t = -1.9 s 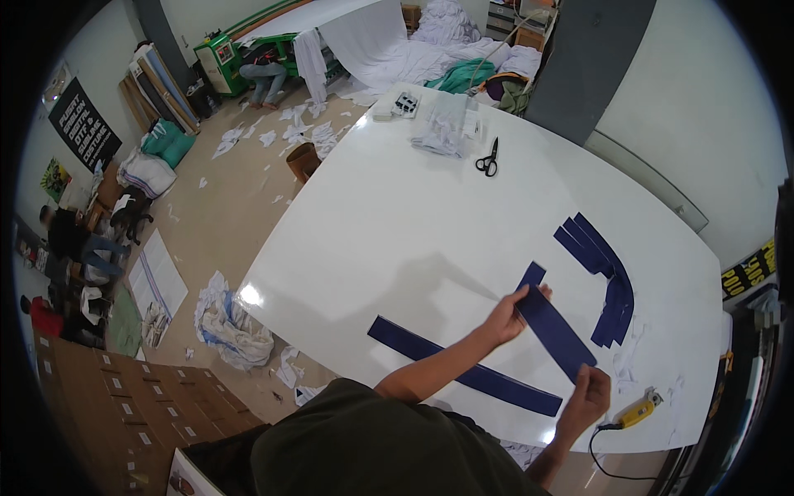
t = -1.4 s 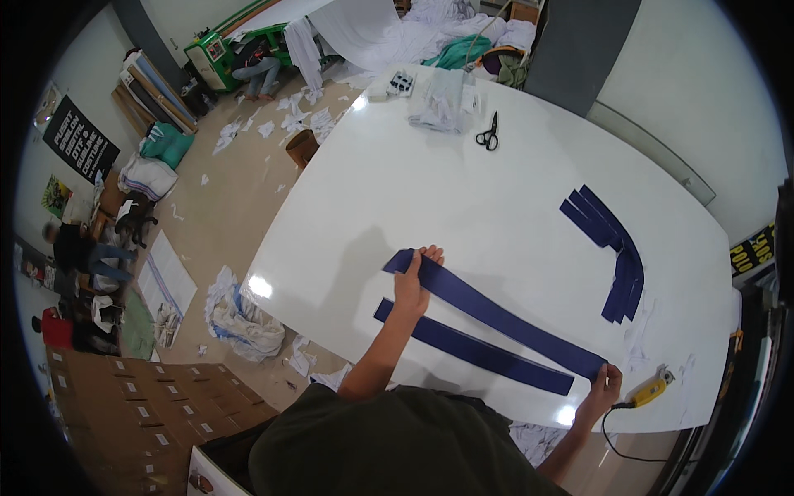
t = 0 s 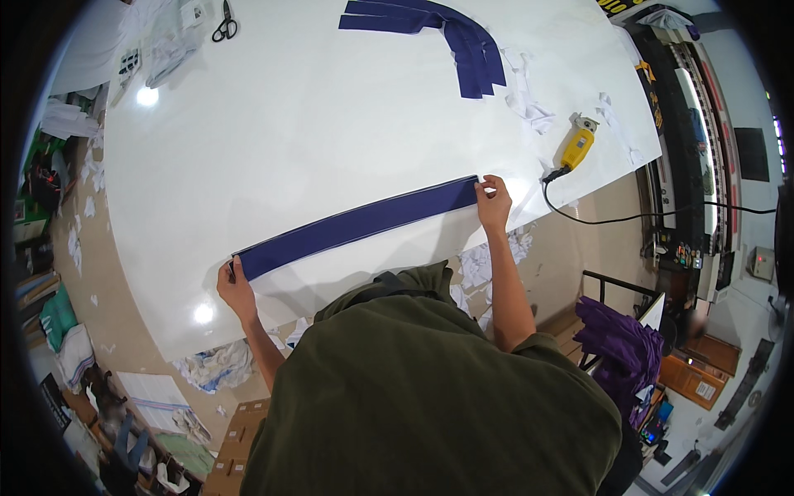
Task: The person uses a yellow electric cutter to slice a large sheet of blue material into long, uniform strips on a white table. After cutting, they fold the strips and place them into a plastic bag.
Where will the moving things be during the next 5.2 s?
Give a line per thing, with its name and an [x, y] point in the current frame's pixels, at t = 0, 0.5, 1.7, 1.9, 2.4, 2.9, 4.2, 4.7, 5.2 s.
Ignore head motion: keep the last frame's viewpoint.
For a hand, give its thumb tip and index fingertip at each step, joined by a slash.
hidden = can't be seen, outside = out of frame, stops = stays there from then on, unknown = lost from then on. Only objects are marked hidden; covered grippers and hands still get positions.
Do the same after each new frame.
navy blue fabric strip: [414, 25] [414, 25] [444, 30] [404, 46] [372, 132] [351, 190] [347, 228] hidden hidden
navy blue fabric strip: [454, 30] [454, 30] [454, 30] [454, 30] [454, 30] [454, 30] [454, 30] [454, 30] [389, 42]
left hand: [235, 258]/[238, 265] [238, 263]/[235, 262] [240, 216]/[235, 212] [315, 178]/[324, 184] [345, 117]/[360, 112] [212, 204]/[221, 190] [236, 266]/[235, 268] [229, 266]/[228, 268] [298, 185]/[309, 187]
right hand: [478, 186]/[485, 179] [482, 183]/[488, 175] [429, 101]/[432, 99] [385, 143]/[387, 139] [487, 187]/[487, 189] [485, 181]/[487, 176] [484, 186]/[487, 177] [483, 126]/[487, 119] [378, 140]/[380, 137]

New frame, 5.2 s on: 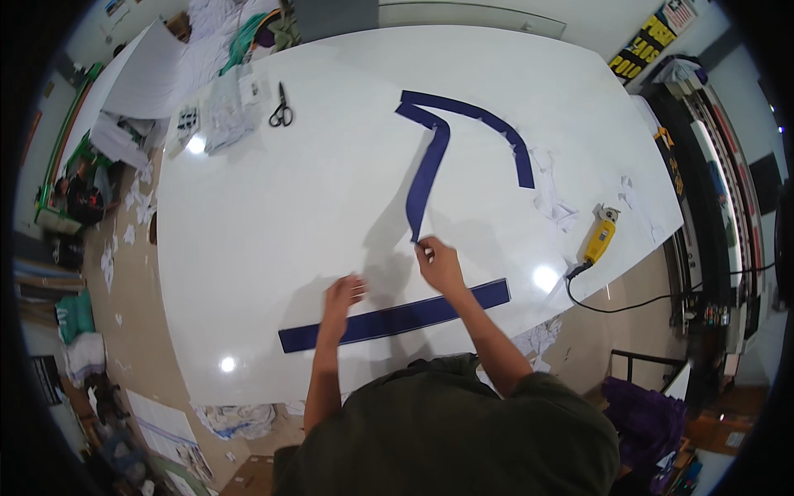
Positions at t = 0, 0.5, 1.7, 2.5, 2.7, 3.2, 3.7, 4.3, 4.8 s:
navy blue fabric strip: [434, 151] [422, 271] [386, 322] hidden hidden hidden hidden hidden hidden
navy blue fabric strip: [489, 118] [489, 118] [489, 118] [501, 122] [478, 123] [432, 255] [391, 308] [395, 322] [387, 324]
left hand: [349, 278]/[357, 280] [343, 239]/[355, 231] [281, 338]/[281, 340] [277, 310]/[275, 310] [341, 272]/[342, 271] [392, 221]/[405, 215] [276, 307]/[283, 297] [284, 336]/[285, 335] [280, 337]/[281, 337]
right hand: [422, 246]/[424, 243] [528, 296]/[522, 299] [512, 285]/[516, 276] [515, 187]/[520, 183] [469, 210]/[470, 209] [522, 301]/[522, 302] [510, 286]/[513, 279] [507, 288]/[512, 287] [512, 286]/[516, 288]

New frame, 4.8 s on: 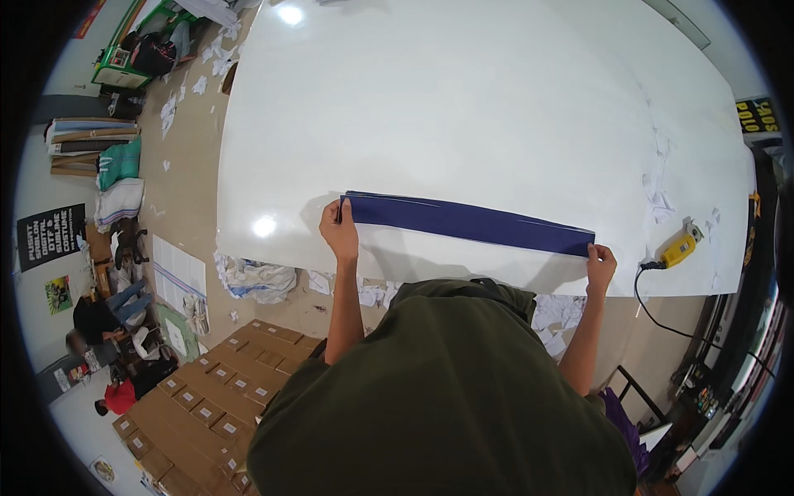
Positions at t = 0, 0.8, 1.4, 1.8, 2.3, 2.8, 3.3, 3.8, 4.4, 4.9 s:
stack of blue fabric strips: [469, 218] [469, 221] [424, 215] [386, 207] [414, 211] [411, 212] [409, 210] [408, 210] [362, 208] [349, 208]
left hand: [343, 201]/[343, 202] [340, 200]/[335, 199] [366, 210]/[367, 207] [363, 203]/[368, 205] [363, 201]/[356, 204] [355, 206]/[347, 203] [344, 203]/[341, 202] [344, 201]/[342, 202] [348, 199]/[345, 201] [341, 200]/[340, 197]
right hand: [590, 244]/[591, 247] [585, 242]/[590, 245] [460, 216]/[467, 195] [379, 203]/[383, 183] [438, 192]/[446, 176] [493, 211]/[504, 204] [477, 219]/[490, 215] [471, 219]/[482, 221] [368, 200]/[374, 178] [355, 199]/[363, 183]

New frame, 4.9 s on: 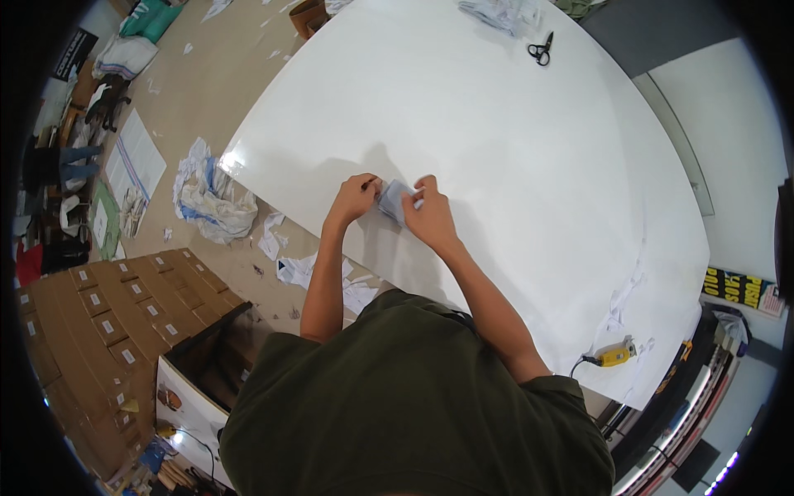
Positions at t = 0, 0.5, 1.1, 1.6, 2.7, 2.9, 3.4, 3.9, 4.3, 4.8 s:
stack of blue fabric strips: [396, 202] [417, 212] [413, 207] stops
left hand: [384, 189]/[380, 185] [396, 195]/[385, 188] [382, 179]/[374, 176] [389, 353]/[382, 352] [439, 368]/[426, 369] [440, 369]/[429, 370] [442, 371]/[432, 373] stops
right hand: [408, 198]/[421, 188] [478, 288]/[485, 285] [495, 305]/[500, 302] [460, 358]/[460, 348] [542, 232]/[553, 225] [545, 224]/[555, 216] [549, 214]/[558, 205] stops

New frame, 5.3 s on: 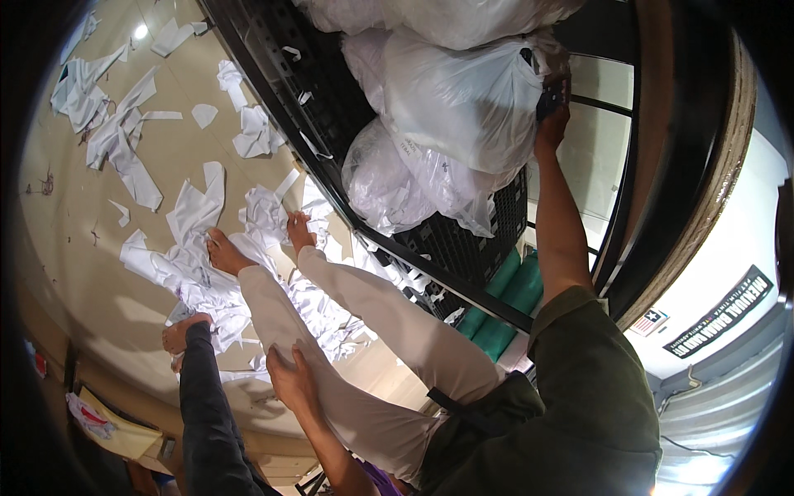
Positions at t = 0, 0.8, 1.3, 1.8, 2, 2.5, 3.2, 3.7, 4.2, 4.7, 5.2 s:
white fabric scrap strip: [616, 255] [616, 255] [616, 255] [616, 255] [615, 254] [681, 256] [719, 280] [728, 324] [730, 324] [733, 311] [734, 259]
left hand: [294, 350]/[270, 348] [285, 343]/[265, 343] [270, 352]/[247, 341] [161, 281]/[147, 267] [193, 276]/[176, 258] [694, 297]/[663, 278] [753, 194]/[729, 201] [775, 212]/[766, 237] [723, 325]/[703, 341] [721, 315]/[700, 323] [730, 274]/[713, 271]
right hand: [558, 108]/[562, 103] [529, 135]/[528, 138] [398, 369]/[394, 329] [610, 291]/[613, 279] [600, 262]/[604, 257] [670, 265]/[672, 262] [701, 306]/[688, 301] [669, 361]/[657, 351] [739, 297]/[736, 295] [726, 302]/[722, 297] [723, 239]/[717, 234]

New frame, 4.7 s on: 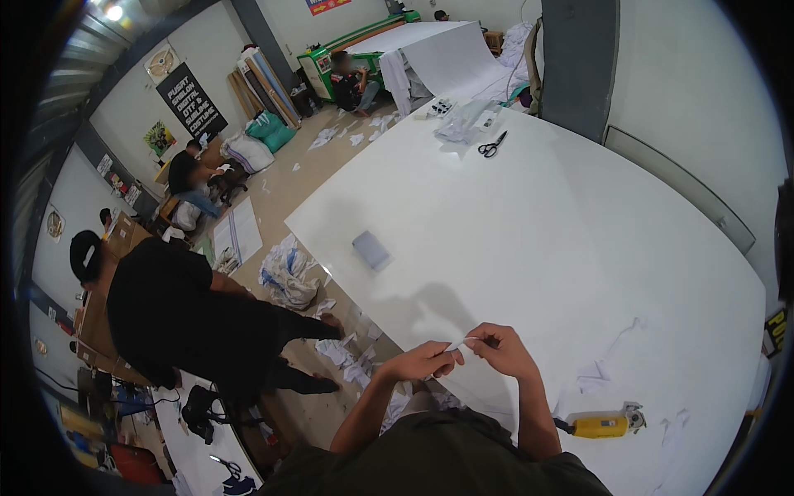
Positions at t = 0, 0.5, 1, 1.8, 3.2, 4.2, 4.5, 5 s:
stack of blue fabric strips: [371, 250] [371, 250] [371, 250] [371, 250] [418, 276] [431, 300] stops
white fabric scrap strip: [459, 343] [454, 320] [441, 308] [425, 297] [440, 293] hidden hidden [460, 293]
left hand: [457, 353]/[459, 366] [429, 337]/[429, 343] [405, 309]/[402, 318] [382, 303]/[377, 308] [413, 267]/[413, 263] [425, 288]/[427, 280] [423, 290]/[422, 282] [396, 297]/[391, 290]
right hand: [472, 341]/[470, 341] [510, 294]/[508, 296] [497, 302]/[498, 305] [478, 280]/[481, 278] [425, 292]/[434, 297] [437, 317]/[447, 323] [438, 316]/[449, 322] [480, 290]/[490, 283]

